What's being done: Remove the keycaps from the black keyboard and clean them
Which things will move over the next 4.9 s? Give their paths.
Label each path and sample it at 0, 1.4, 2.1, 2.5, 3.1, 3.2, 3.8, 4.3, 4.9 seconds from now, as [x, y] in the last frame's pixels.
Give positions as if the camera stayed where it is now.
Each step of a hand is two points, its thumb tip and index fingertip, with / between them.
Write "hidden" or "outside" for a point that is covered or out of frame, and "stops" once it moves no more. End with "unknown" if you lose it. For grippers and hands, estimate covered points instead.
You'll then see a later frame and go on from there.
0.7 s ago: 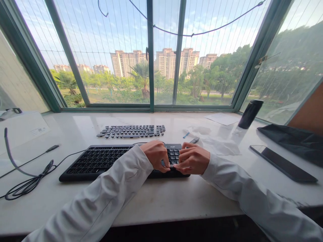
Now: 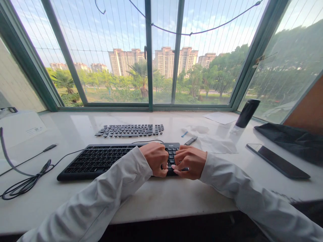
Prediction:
black keycap: hidden [157, 134] [162, 129] [164, 128] [166, 141] stops
left hand: [167, 169]/[163, 172] [154, 135]/[150, 138] [153, 134]/[151, 137] [153, 134]/[151, 136] [168, 145]/[169, 137] [168, 145]/[169, 139] [168, 142]/[167, 139] [169, 140]/[169, 138] [168, 143]/[169, 140]
right hand: [175, 171]/[179, 173] [170, 136]/[174, 137] [163, 130]/[164, 130] [166, 129]/[167, 130] [169, 142]/[170, 142] stops

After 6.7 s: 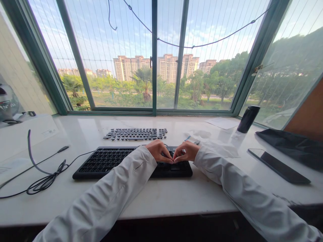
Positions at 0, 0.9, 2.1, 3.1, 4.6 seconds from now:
black keycap: hidden hidden hidden [170, 132] [172, 144]
small white cleaning wipe: hidden hidden hidden [159, 142] [165, 146]
left hand: [173, 163]/[173, 160] [172, 164]/[173, 160] [167, 157]/[170, 156] [161, 140]/[157, 144] [168, 146]/[167, 144]
right hand: [174, 163]/[173, 159] [174, 163]/[173, 160] [174, 160]/[173, 160] [169, 132]/[172, 131] [172, 144]/[174, 144]

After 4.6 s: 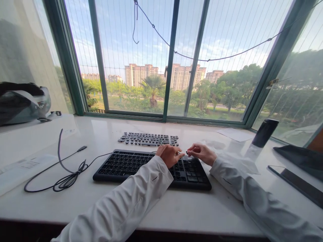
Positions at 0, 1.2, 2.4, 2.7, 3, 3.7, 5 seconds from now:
black keycap: [187, 153] [186, 167] [189, 173] hidden hidden hidden hidden
left hand: [185, 155]/[182, 152] [185, 166]/[185, 168] [187, 173]/[180, 173] [186, 166]/[181, 168] [183, 157]/[179, 159] [177, 151]/[174, 152] [173, 148]/[171, 149]
right hand: [188, 153]/[189, 153] [189, 169]/[186, 168] [191, 173]/[195, 176] [192, 169]/[193, 172] [191, 171]/[191, 174] [191, 148]/[189, 149] [178, 139]/[179, 137]

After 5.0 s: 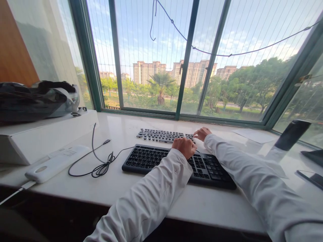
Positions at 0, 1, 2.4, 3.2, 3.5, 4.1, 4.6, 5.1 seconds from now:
black keycap: [193, 136] [200, 153] [208, 160] [209, 164] [211, 166] [210, 163] [209, 164] [212, 167]
left hand: [193, 145]/[190, 147] [202, 150]/[199, 147] [209, 161]/[205, 160] [210, 164]/[206, 164] [210, 165]/[202, 165] [209, 163]/[211, 164] [207, 164]/[205, 166] [210, 166]/[203, 167]
right hand: [194, 137]/[194, 135] [203, 155]/[203, 154] [210, 162]/[209, 161] [214, 166]/[218, 169] [213, 165]/[223, 170] [214, 164]/[226, 169] [214, 164]/[225, 169] [214, 166]/[224, 172]

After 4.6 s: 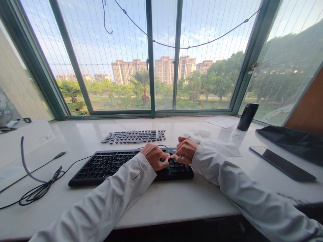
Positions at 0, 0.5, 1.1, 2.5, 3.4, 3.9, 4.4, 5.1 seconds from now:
left hand: [168, 158]/[169, 160] [170, 160]/[166, 162] [170, 159]/[166, 160] [168, 157]/[171, 159] [171, 160]/[166, 162] [162, 146]/[160, 148] stops
right hand: [174, 157]/[184, 160] [175, 159]/[184, 163] [171, 156]/[181, 160] [172, 157]/[172, 154] [173, 161]/[180, 164] [176, 146]/[175, 147] [172, 134]/[174, 135] [165, 130]/[166, 128]

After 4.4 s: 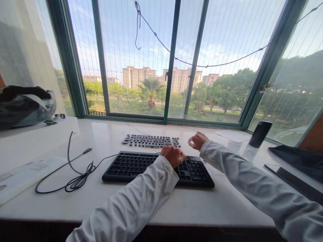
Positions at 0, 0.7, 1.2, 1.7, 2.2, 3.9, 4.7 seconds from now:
black keycap: hidden [178, 138] [188, 142] [189, 149] [187, 156] [187, 161] [189, 160]
right hand: [188, 143]/[189, 144] [179, 138]/[179, 137] [188, 143]/[189, 141] [190, 151]/[189, 147] [189, 158]/[187, 154] [189, 162]/[187, 159] [190, 161]/[188, 159]

